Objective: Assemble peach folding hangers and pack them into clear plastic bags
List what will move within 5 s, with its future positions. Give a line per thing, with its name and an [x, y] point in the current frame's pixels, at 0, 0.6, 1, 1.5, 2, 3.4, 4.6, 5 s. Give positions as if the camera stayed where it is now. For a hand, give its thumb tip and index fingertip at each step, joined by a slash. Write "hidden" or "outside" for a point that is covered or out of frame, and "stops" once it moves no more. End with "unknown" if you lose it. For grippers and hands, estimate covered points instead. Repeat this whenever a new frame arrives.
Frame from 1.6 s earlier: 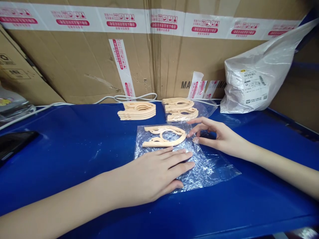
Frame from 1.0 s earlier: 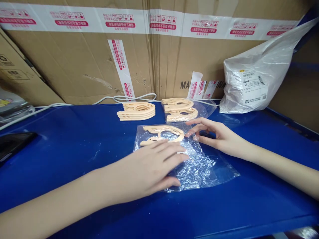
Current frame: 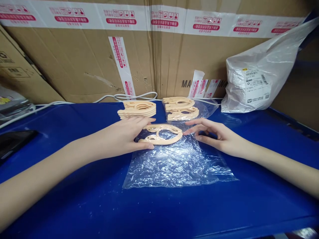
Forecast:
peach folding hanger: [139, 106] [139, 106] [139, 106] [139, 106] [164, 116] [187, 141] [216, 142] [200, 152]
left hand: [155, 146]/[155, 122] [156, 140]/[155, 123] [137, 111]/[134, 94] [137, 114]/[133, 98] [159, 131]/[156, 98] [181, 160]/[178, 122] [148, 168]/[161, 146] [149, 169]/[160, 140]
right hand: [195, 137]/[185, 126] [199, 132]/[188, 121] [199, 131]/[191, 123] [199, 131]/[191, 124] [202, 123]/[196, 122] [196, 168]/[190, 121] [226, 150]/[207, 128] [214, 170]/[196, 140]

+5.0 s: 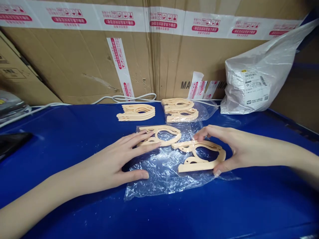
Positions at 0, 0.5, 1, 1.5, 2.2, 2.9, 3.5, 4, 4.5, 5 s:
peach folding hanger: [200, 156] [220, 132] [218, 150] [201, 156] [177, 165] [164, 166] stops
peach folding hanger: [137, 110] [137, 110] [137, 110] [137, 110] [137, 110] [137, 110] [137, 110] [137, 110] [137, 109] [172, 131]
left hand: [147, 174]/[159, 144] [143, 178]/[154, 136] [144, 177]/[154, 136] [147, 178]/[155, 136] [153, 186]/[156, 135] [154, 185]/[155, 134] [148, 165]/[150, 129] [142, 133]/[141, 109] [135, 118]/[143, 103] [170, 147]/[179, 110]
right hand: [215, 175]/[196, 143] [227, 140]/[213, 121] [229, 166]/[212, 140] unknown

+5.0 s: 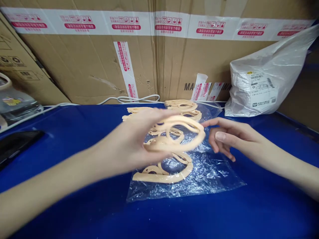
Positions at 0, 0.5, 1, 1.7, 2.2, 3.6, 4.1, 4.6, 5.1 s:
peach folding hanger: [174, 133] [184, 144] [185, 145] [195, 152] [230, 119] [219, 143] [207, 143] [209, 141] [184, 144]
clear plastic bag: [180, 164] [180, 164] [180, 164] [180, 164] [180, 165] [181, 169] [182, 170] [183, 171] [186, 173]
left hand: [173, 149]/[182, 112] [170, 155]/[173, 127] [173, 168]/[173, 130] [181, 171]/[181, 135] [167, 145]/[165, 127] [169, 158]/[167, 131] [171, 161]/[168, 132] [171, 162]/[168, 132] [145, 137]/[155, 131]
right hand: [212, 136]/[199, 127] [203, 143]/[205, 148] [205, 141]/[205, 147] [204, 176]/[191, 130] [231, 131]/[224, 95] [231, 155]/[211, 123] [212, 156]/[199, 118] [217, 154]/[204, 115] [197, 159]/[192, 120]

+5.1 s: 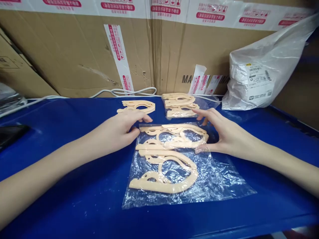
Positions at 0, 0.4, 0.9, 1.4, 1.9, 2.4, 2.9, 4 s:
peach folding hanger: [162, 137] [165, 141] [170, 142] [168, 142] [167, 141] [163, 139] stops
peach folding hanger: [182, 136] [174, 138] [171, 139] [170, 139] [168, 139] [164, 136] stops
clear plastic bag: [183, 165] [185, 167] [190, 170] [190, 168] [185, 168] [183, 165] stops
left hand: [141, 129]/[152, 123] [143, 127]/[146, 131] [150, 134]/[152, 132] [153, 131]/[153, 131] [153, 152]/[155, 128] [149, 152]/[153, 124] [140, 113]/[138, 91] [135, 105]/[126, 87]
right hand: [196, 151]/[191, 112] [198, 146]/[191, 117] [194, 145]/[190, 117] [190, 148]/[188, 121] [191, 144]/[185, 120] [188, 148]/[182, 119] [196, 142]/[185, 120] [204, 126]/[197, 116]

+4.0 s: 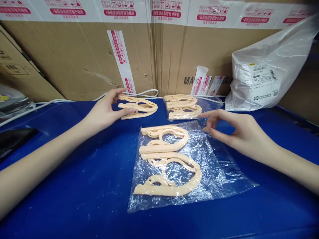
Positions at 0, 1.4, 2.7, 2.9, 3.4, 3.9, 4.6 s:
peach folding hanger: [138, 104] [191, 143] [190, 144] [190, 144] [192, 146] [200, 144] [189, 144]
left hand: [137, 109]/[128, 91] [178, 168]/[189, 131] [175, 163]/[178, 133] [175, 162]/[177, 132] [179, 163]/[180, 131] [183, 148]/[165, 110] [189, 153]/[182, 160]
right hand: [207, 129]/[199, 119] [205, 145]/[194, 125] [202, 144]/[194, 128] [203, 145]/[194, 128] [199, 168]/[196, 124] [199, 161]/[201, 126] [189, 164]/[187, 128]

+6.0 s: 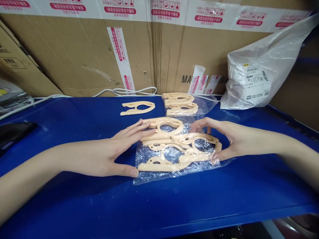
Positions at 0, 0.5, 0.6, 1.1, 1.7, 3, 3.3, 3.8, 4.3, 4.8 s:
peach folding hanger: [197, 147] [181, 151] [180, 150] [171, 153] [168, 153] stops
peach folding hanger: [139, 108] [139, 108] [139, 108] [139, 108] [139, 108] [139, 108] [138, 106] [142, 93] [175, 137] [177, 135]
left hand: [138, 173]/[156, 131] [138, 166]/[154, 128] [137, 166]/[154, 128] unknown
right hand: [211, 160]/[192, 131] [202, 162]/[183, 124] [203, 159]/[184, 123] [197, 162]/[179, 129] [193, 160]/[178, 129] [202, 133]/[190, 111] [201, 131]/[189, 113] [207, 117]/[199, 105] [190, 154]/[185, 135] [193, 152]/[194, 141]

